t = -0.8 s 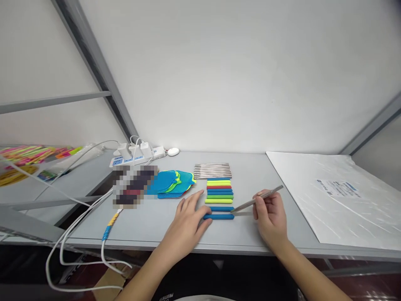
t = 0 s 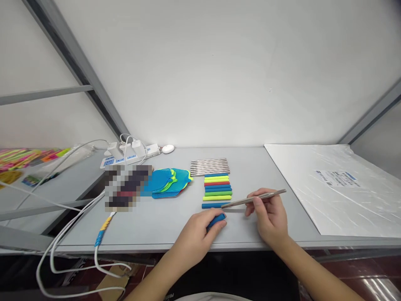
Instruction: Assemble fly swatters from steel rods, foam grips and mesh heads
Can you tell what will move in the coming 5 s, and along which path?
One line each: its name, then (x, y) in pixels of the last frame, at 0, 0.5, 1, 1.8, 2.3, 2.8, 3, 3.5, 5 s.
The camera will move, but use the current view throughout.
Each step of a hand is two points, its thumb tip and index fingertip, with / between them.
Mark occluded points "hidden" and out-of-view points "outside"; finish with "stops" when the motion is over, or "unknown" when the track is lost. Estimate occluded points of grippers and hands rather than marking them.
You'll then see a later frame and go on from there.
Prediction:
telescopic steel rod: (254, 198) (255, 202) (238, 213) (258, 185) (256, 191) (256, 191) (280, 174) (247, 190) (225, 205)
blue foam grip: (216, 220) (215, 223) (219, 222) hidden hidden (245, 210) (270, 197) hidden hidden
blue mesh swatter head: (157, 181) (157, 181) (157, 181) (157, 181) (157, 181) (157, 181) (157, 181) (154, 178) (185, 184)
left hand: (225, 222)/(228, 221) (223, 223)/(226, 232) (227, 224)/(235, 226) (250, 210)/(261, 210) (250, 213)/(261, 212) (253, 222)/(254, 217) (183, 182)/(183, 182) (173, 180)/(180, 177) (185, 209)/(196, 205)
right hand: (257, 199)/(255, 196) (262, 197)/(260, 197) (241, 213)/(237, 214) (242, 181)/(251, 200) (241, 188)/(251, 207) (250, 201)/(243, 201) (274, 186)/(265, 184) (248, 202)/(242, 190) (237, 214)/(226, 199)

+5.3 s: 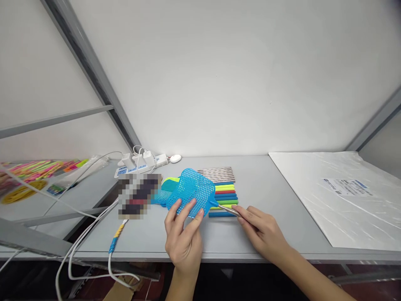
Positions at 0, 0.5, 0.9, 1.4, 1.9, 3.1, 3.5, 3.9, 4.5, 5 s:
telescopic steel rod: (232, 212) (232, 212) (233, 211) (237, 206) (238, 211) hidden (245, 233) (227, 223) (230, 222) (221, 218)
blue foam grip: hidden hidden hidden hidden hidden hidden (280, 276) (292, 261) (310, 239) (333, 230)
blue mesh swatter head: (192, 193) (192, 189) (195, 189) (195, 185) (195, 193) (205, 199) (209, 196) (176, 202) (161, 207) (106, 205)
left hand: (194, 219)/(205, 214) (191, 210)/(182, 210) (216, 208)/(165, 200) (205, 197)/(200, 189) (208, 204)/(202, 193) (232, 217)/(238, 213) (231, 215)/(242, 220) (204, 211)/(211, 209) (218, 219)/(228, 219) (167, 210)/(174, 211)
right hand: (244, 220)/(232, 207) (243, 221)/(232, 209) (243, 220)/(232, 207) (246, 217)/(236, 203) (247, 220)/(236, 207) (237, 228)/(227, 224) (241, 221)/(244, 241) (238, 228)/(251, 243) (244, 230)/(249, 236) (276, 224)/(284, 231)

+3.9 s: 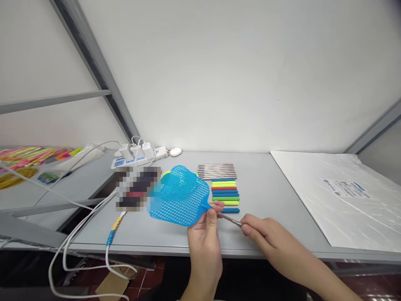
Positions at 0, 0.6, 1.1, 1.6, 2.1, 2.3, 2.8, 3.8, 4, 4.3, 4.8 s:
telescopic steel rod: (232, 220) (235, 219) (226, 215) (226, 207) (212, 194) (221, 192) (195, 194) (223, 201) (223, 197) (221, 203) (241, 202)
blue foam grip: (299, 260) (321, 241) (343, 232) (360, 240) hidden hidden hidden (323, 206) (337, 205) (329, 214) (352, 218)
blue mesh swatter head: (179, 196) (164, 201) (105, 198) (108, 177) (70, 158) (77, 159) (89, 175) (108, 201) (128, 196) (120, 197) (157, 191)
left hand: (209, 207)/(215, 205) (224, 216)/(233, 216) (172, 205)/(178, 206) (236, 208)/(248, 209) (189, 183)/(198, 186) (200, 186)/(209, 185) (204, 190)/(217, 194) (175, 194)/(191, 192) (155, 194)/(171, 185) (136, 199)/(153, 189) (147, 199)/(162, 186)
right hand: (243, 225)/(255, 240) (248, 227)/(253, 233) (280, 222)/(287, 229) (283, 224)/(287, 229) (314, 215)/(318, 222) (322, 215)/(326, 221) (307, 214)/(309, 220) (276, 202)/(278, 206) (280, 201)/(282, 203) (270, 207)/(277, 211) (281, 210)/(288, 212)

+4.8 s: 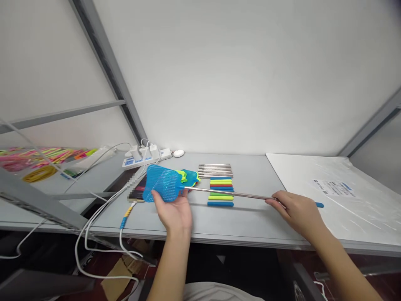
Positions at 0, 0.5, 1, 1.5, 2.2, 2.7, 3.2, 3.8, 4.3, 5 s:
telescopic steel rod: (232, 194) (226, 197) (235, 206) (243, 193) (261, 175) hidden hidden hidden hidden (258, 176)
blue foam grip: (318, 205) (317, 211) (285, 225) (263, 204) (262, 182) (259, 190) stops
blue mesh swatter head: (163, 184) (161, 188) (204, 193) (211, 179) (258, 164) stops
blue foam grip: (221, 204) (221, 204) (221, 204) (221, 204) (221, 204) (219, 200) (220, 205) (205, 201) (208, 205) (222, 200)
telescopic steel rod: hidden hidden hidden hidden hidden hidden (210, 164) (232, 155) (230, 168) (236, 170)
left hand: (155, 189)/(167, 179) (166, 190)/(173, 183) (212, 196)/(220, 190) (215, 181)/(220, 179) (202, 189)/(202, 187) (212, 201)/(213, 202) (216, 214)/(213, 207) (206, 201)/(203, 201) (218, 203)/(217, 204) (230, 196)/(233, 199)
right hand: (266, 202)/(274, 205) (260, 206)/(275, 211) (229, 206)/(236, 206) (263, 203)/(259, 205) (269, 190)/(266, 185) (222, 161)/(222, 163) (212, 164)/(213, 165) (234, 151)/(234, 152) (227, 164)/(229, 164) (228, 171)/(225, 174)

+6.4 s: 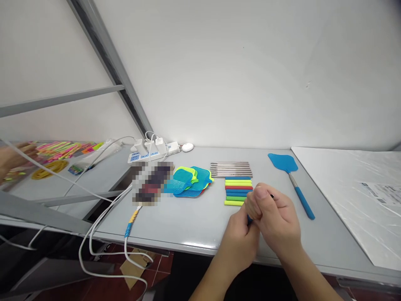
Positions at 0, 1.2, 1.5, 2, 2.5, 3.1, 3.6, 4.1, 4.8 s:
blue foam grip: (249, 221) (265, 216) (270, 215) (256, 217) (234, 240) (233, 223) (259, 212) (262, 220) (268, 235)
telescopic steel rod: (272, 196) (266, 200) (275, 200) (288, 200) (290, 200) (264, 189) (254, 192) (255, 204) (252, 221)
blue mesh swatter head: (179, 181) (179, 181) (179, 181) (179, 181) (179, 181) (179, 181) (177, 182) (212, 183) (196, 193)
right hand: (253, 190)/(260, 215) (254, 193)/(258, 217) (354, 171)/(345, 199) (311, 175)/(298, 181) (291, 192)/(276, 215) (257, 190)/(247, 206) (244, 209)/(251, 195) (246, 216)/(242, 202) (253, 232)/(244, 218)

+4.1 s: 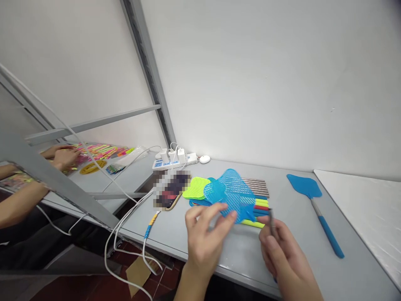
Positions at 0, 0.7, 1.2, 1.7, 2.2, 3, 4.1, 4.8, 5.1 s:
blue foam grip: (281, 244) (287, 260) hidden hidden hidden (263, 276) outside outside outside
telescopic steel rod: (273, 226) (270, 242) outside outside outside (228, 255) (266, 279) (292, 299) (295, 298)
blue mesh swatter head: (231, 197) (217, 205) (186, 254) (199, 259) (215, 261) (173, 226) (212, 224) (224, 234) (238, 255)
left hand: (218, 219)/(237, 215) (230, 217)/(239, 216) (223, 285)/(248, 277) (236, 291)/(247, 271) (247, 281)/(258, 263) (197, 233)/(208, 225) (250, 262)/(265, 266) (273, 285)/(288, 279) (278, 283)/(299, 278)
right hand: (264, 236)/(260, 221) (271, 254)/(262, 238) outside/(261, 290) outside outside (273, 294)/(260, 277) (267, 295)/(254, 282) outside outside

